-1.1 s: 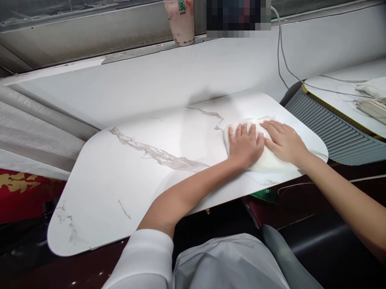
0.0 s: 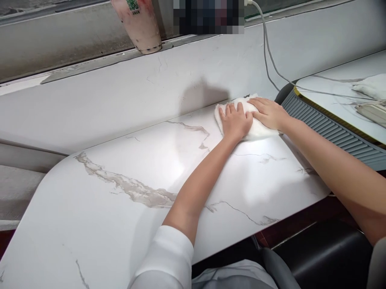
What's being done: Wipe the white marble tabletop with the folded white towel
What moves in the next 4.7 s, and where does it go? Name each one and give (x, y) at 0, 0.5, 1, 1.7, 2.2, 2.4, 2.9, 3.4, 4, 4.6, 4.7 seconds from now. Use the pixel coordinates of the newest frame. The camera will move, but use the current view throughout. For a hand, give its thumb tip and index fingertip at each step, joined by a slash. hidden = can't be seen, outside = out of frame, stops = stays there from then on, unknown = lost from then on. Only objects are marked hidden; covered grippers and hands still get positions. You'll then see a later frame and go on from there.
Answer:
folded white towel: (248, 119) (283, 172) (275, 195) (211, 126) (207, 122) (208, 126) (209, 185) (202, 210) (166, 145) (164, 143) (165, 148)
left hand: (246, 112)/(240, 105) (283, 163)/(271, 144) (275, 189)/(264, 164) (207, 119)/(208, 110) (204, 113)/(205, 106) (204, 120)/(203, 111) (207, 178)/(202, 158) (196, 203)/(193, 179) (154, 135)/(160, 128) (153, 136)/(156, 127) (153, 142)/(156, 133)
right hand: (250, 112)/(245, 104) (285, 163)/(277, 143) (277, 185)/(270, 160) (211, 117)/(211, 111) (209, 111)/(208, 106) (209, 118)/(208, 111) (210, 176)/(210, 155) (202, 198)/(200, 174) (164, 137)/(168, 130) (162, 137)/(164, 127) (161, 144)/(163, 130)

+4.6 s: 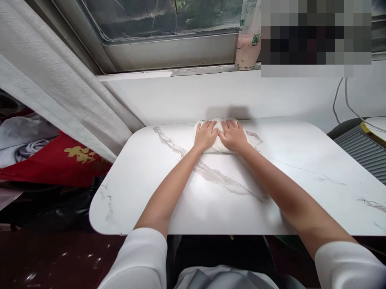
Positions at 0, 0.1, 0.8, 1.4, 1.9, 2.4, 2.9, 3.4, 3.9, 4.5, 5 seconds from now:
folded white towel: (219, 136) (219, 141) (206, 208) (185, 157) (179, 136) (173, 148) (152, 202) (137, 188) (150, 140) (153, 140) (172, 176)
left hand: (215, 128)/(217, 123) (215, 133)/(216, 127) (200, 198)/(201, 180) (181, 147)/(185, 139) (174, 128)/(178, 123) (168, 141)/(173, 134) (144, 193)/(149, 177) (131, 177)/(137, 165) (145, 135)/(150, 128) (148, 134)/(152, 128) (165, 168)/(169, 156)
right hand: (221, 131)/(222, 124) (220, 136)/(222, 126) (204, 203)/(204, 178) (185, 150)/(186, 137) (179, 130)/(179, 122) (172, 144)/(174, 132) (146, 201)/(147, 178) (132, 185)/(134, 165) (148, 135)/(151, 127) (151, 136)/(153, 127) (170, 173)/(169, 156)

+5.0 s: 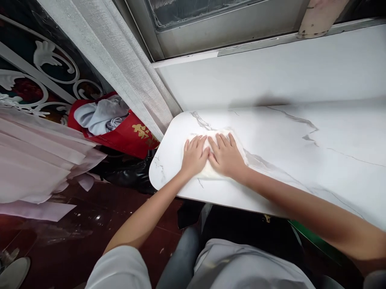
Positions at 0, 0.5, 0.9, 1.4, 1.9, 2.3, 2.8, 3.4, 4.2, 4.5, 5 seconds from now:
folded white towel: (211, 156) (234, 176) (231, 137) (244, 122) (255, 143) (272, 185) (282, 178) (291, 121) (321, 177) (346, 207) (335, 164)
left hand: (206, 148)/(208, 138) (229, 165)/(229, 152) (228, 127)/(226, 120) (243, 112)/(242, 106) (253, 132)/(250, 123) (271, 173)/(268, 156) (282, 164)/(280, 150) (292, 109)/(290, 104) (329, 170)/(317, 151) (349, 198)/(335, 173) (343, 147)/(335, 137)
right hand: (210, 152)/(209, 138) (234, 171)/(230, 153) (232, 131)/(228, 121) (246, 114)/(243, 106) (257, 137)/(252, 124) (274, 182)/(268, 157) (283, 172)/(279, 150) (294, 113)/(288, 104) (331, 175)/(321, 152) (351, 204)/(352, 172) (348, 151)/(336, 134)

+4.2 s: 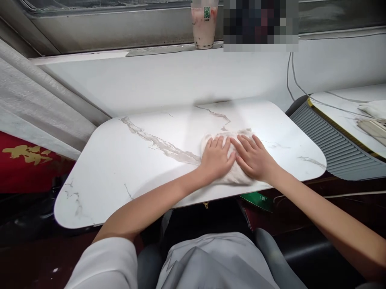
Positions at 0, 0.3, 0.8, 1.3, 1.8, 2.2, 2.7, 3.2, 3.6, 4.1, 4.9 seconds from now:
folded white towel: (232, 159) (244, 178) (241, 146) (242, 116) (246, 120) (259, 150) (271, 165) (265, 123) (264, 113) (274, 126) (263, 159)
left hand: (234, 153)/(229, 139) (245, 170)/(239, 153) (240, 133)/(238, 126) (240, 103)/(239, 102) (245, 110)/(241, 106) (260, 140)/(255, 129) (272, 156)/(265, 141) (264, 115)/(259, 109) (263, 105)/(261, 99) (272, 118)/(269, 113) (260, 149)/(258, 137)
right hand: (236, 156)/(230, 139) (246, 174)/(241, 151) (245, 135)/(239, 124) (244, 105)/(238, 100) (247, 112)/(244, 106) (260, 144)/(255, 131) (273, 159)/(266, 143) (266, 115)/(258, 108) (265, 103)/(261, 98) (276, 118)/(271, 111) (266, 150)/(261, 137)

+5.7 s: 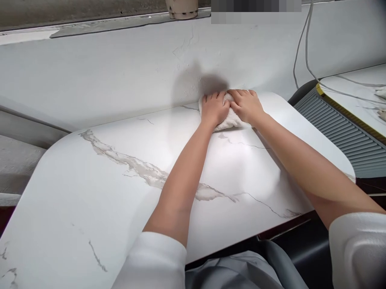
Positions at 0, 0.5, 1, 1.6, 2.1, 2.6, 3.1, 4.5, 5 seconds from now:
folded white towel: (228, 111) (226, 116) (226, 179) (208, 188) (186, 132) (183, 123) (182, 154) (143, 143) (140, 131)
left hand: (225, 99)/(227, 94) (223, 108)/(224, 100) (221, 168)/(219, 151) (201, 175)/(201, 156) (179, 122)/(182, 113) (174, 112)/(178, 105) (173, 143)/(178, 132) (131, 137)/(134, 126) (129, 123)/(133, 114)
right hand: (233, 101)/(227, 94) (229, 109)/(225, 98) (226, 172)/(222, 149) (207, 177)/(202, 154) (185, 123)/(182, 111) (182, 114)/(179, 103) (180, 146)/(179, 129) (141, 132)/(140, 125) (137, 119)/(140, 117)

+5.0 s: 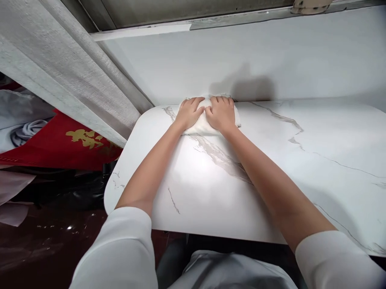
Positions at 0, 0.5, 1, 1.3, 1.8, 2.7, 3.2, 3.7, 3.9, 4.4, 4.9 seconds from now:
folded white towel: (206, 116) (202, 124) (191, 169) (181, 195) (165, 163) (161, 121) (153, 151) (150, 200) (154, 199) (175, 139) (193, 117)
left hand: (203, 107)/(206, 100) (198, 116)/(201, 108) (184, 159)/(187, 145) (173, 185)/(176, 165) (159, 154)/(163, 142) (156, 114)/(162, 107) (149, 143)/(153, 132) (143, 194)/(150, 172) (146, 193)/(151, 171) (170, 133)/(173, 123) (190, 108)/(192, 101)
right hand: (211, 105)/(209, 104) (204, 117)/(206, 109) (188, 163)/(193, 144) (177, 190)/(180, 165) (163, 156)/(161, 142) (158, 114)/(161, 108) (150, 145)/(155, 132) (143, 203)/(150, 174) (147, 201)/(151, 173) (173, 136)/(173, 123) (193, 109)/(192, 102)

